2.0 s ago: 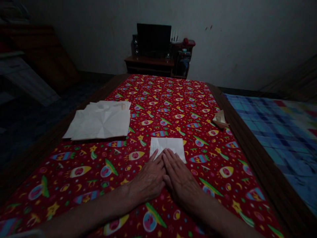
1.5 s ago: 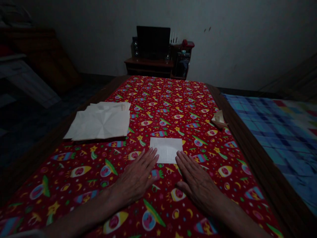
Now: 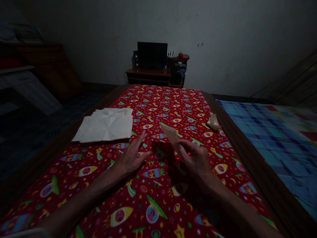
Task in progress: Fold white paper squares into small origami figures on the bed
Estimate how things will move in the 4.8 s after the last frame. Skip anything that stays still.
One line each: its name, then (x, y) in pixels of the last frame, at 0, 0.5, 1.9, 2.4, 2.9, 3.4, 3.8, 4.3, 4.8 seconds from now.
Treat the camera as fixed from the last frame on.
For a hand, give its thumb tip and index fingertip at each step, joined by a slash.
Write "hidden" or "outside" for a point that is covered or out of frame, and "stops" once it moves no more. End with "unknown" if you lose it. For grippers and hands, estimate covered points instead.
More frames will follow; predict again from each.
white folded paper sheet: (170, 135) (167, 151) (170, 146) stops
left hand: (149, 151)/(147, 132) (161, 147)/(157, 129) (160, 147)/(161, 133) (164, 147)/(168, 140) (172, 161)/(178, 152) (170, 160)/(175, 152) (159, 160)/(165, 151) (166, 153)/(168, 142) (160, 156)/(164, 145)
right hand: (178, 147)/(175, 146) (178, 150)/(177, 143) (180, 151)/(181, 155) (181, 151)/(183, 156) (181, 151)/(183, 156) (175, 168)/(172, 152) (181, 170)/(177, 154) (177, 156)/(177, 143) (182, 152)/(179, 146)

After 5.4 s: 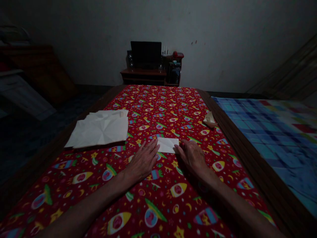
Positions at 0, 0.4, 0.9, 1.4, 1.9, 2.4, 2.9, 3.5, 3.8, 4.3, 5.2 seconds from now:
white folded paper sheet: (167, 145) (168, 149) (167, 155) (167, 154) (167, 154) (168, 154) (168, 155) (167, 155) (166, 156) (168, 159) (170, 167)
left hand: (157, 156)/(160, 147) (156, 159)/(161, 144) (161, 170)/(163, 170) (161, 163)/(157, 166) (160, 164)/(155, 167) (162, 171)/(169, 165) (158, 175)/(168, 166) (143, 180)/(161, 171) (137, 184)/(156, 172) (147, 178)/(161, 169) (162, 177)/(168, 167)
right hand: (177, 147)/(179, 145) (179, 161)/(174, 160) (176, 170)/(175, 171) (175, 167)/(176, 170) (175, 166)/(177, 169) (180, 163)/(176, 162) (179, 178)/(171, 168) (182, 178)/(174, 169) (181, 176)/(177, 172) (178, 153)/(178, 150) (175, 197)/(169, 185)

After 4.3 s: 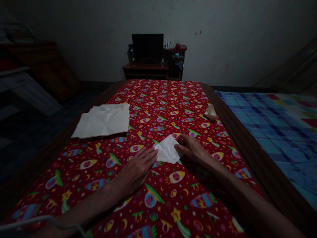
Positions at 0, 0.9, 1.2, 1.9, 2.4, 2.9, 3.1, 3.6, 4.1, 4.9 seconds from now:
white folded paper sheet: (167, 150) (170, 157) (171, 157) (167, 155) (169, 157) (169, 156) (170, 156) (171, 155) stops
left hand: (148, 166)/(161, 158) (162, 166)/(168, 157) (160, 161)/(167, 155) (162, 164)/(168, 152) (159, 162)/(158, 165) (163, 162)/(161, 163) (165, 162)/(162, 159) (166, 162)/(163, 158) (167, 163)/(163, 158) (167, 158)/(164, 150)
right hand: (178, 144)/(178, 142) (174, 184)/(169, 172) (175, 179)/(168, 171) (174, 166)/(173, 170) (179, 170)/(173, 169) (181, 168)/(174, 167) (181, 170)/(174, 166) (176, 175)/(167, 168) (175, 178)/(165, 170) (173, 177)/(164, 166)

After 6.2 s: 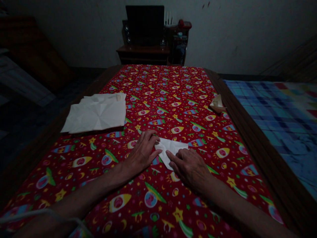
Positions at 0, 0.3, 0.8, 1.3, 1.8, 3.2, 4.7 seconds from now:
left hand: (160, 150)/(160, 145) (156, 168)/(169, 156) (156, 167)/(161, 152) (161, 173)/(169, 160) (162, 175)/(169, 164) (164, 178)/(172, 167) (160, 178)/(173, 167)
right hand: (173, 164)/(167, 155) (173, 163)/(168, 156) (173, 162)/(168, 154) (187, 171)/(180, 167) (174, 155)/(175, 157) (180, 160)/(171, 151) (182, 162)/(175, 152)

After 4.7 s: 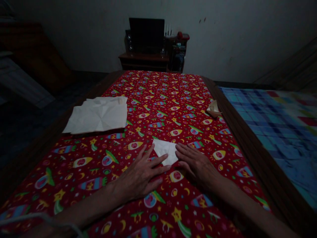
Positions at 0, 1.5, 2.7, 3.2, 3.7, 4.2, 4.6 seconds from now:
white folded paper sheet: (165, 151) (158, 150) (160, 148) (158, 149) (159, 149) (160, 148) (159, 145)
left hand: (159, 179)/(172, 168) (150, 149)/(156, 150) (153, 159)/(159, 151) (152, 147)/(148, 150) (152, 146)/(151, 149) (153, 149)/(158, 145) (154, 156)/(162, 152)
right hand: (180, 163)/(175, 154) (181, 152)/(171, 142) (170, 158)/(166, 153) (170, 147)/(173, 152) (171, 148)/(173, 152) (170, 147)/(174, 150) (170, 155)/(161, 146)

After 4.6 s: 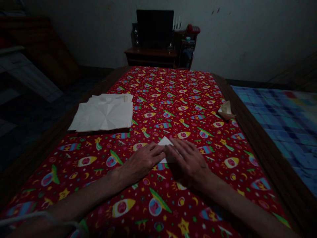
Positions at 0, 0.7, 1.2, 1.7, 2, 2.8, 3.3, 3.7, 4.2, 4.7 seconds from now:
white folded paper sheet: (165, 148) (164, 152) (165, 152) (164, 154) (168, 146) (172, 151) (171, 150) (172, 146) stops
left hand: (160, 160)/(168, 156) (138, 162)/(153, 154) (158, 150)/(153, 148) (161, 149)/(154, 157) (160, 140)/(161, 143) (171, 146)/(173, 135) (169, 166)/(170, 155) (163, 153)/(161, 157) (160, 149)/(156, 152) (160, 152)/(166, 145)
right hand: (177, 159)/(167, 149) (187, 171)/(178, 157) (187, 169)/(177, 158) (173, 162)/(169, 152) (181, 158)/(175, 156) (190, 162)/(186, 154) (184, 162)/(177, 156) (184, 152)/(185, 154) (183, 147)/(188, 153) (182, 146)/(188, 150)

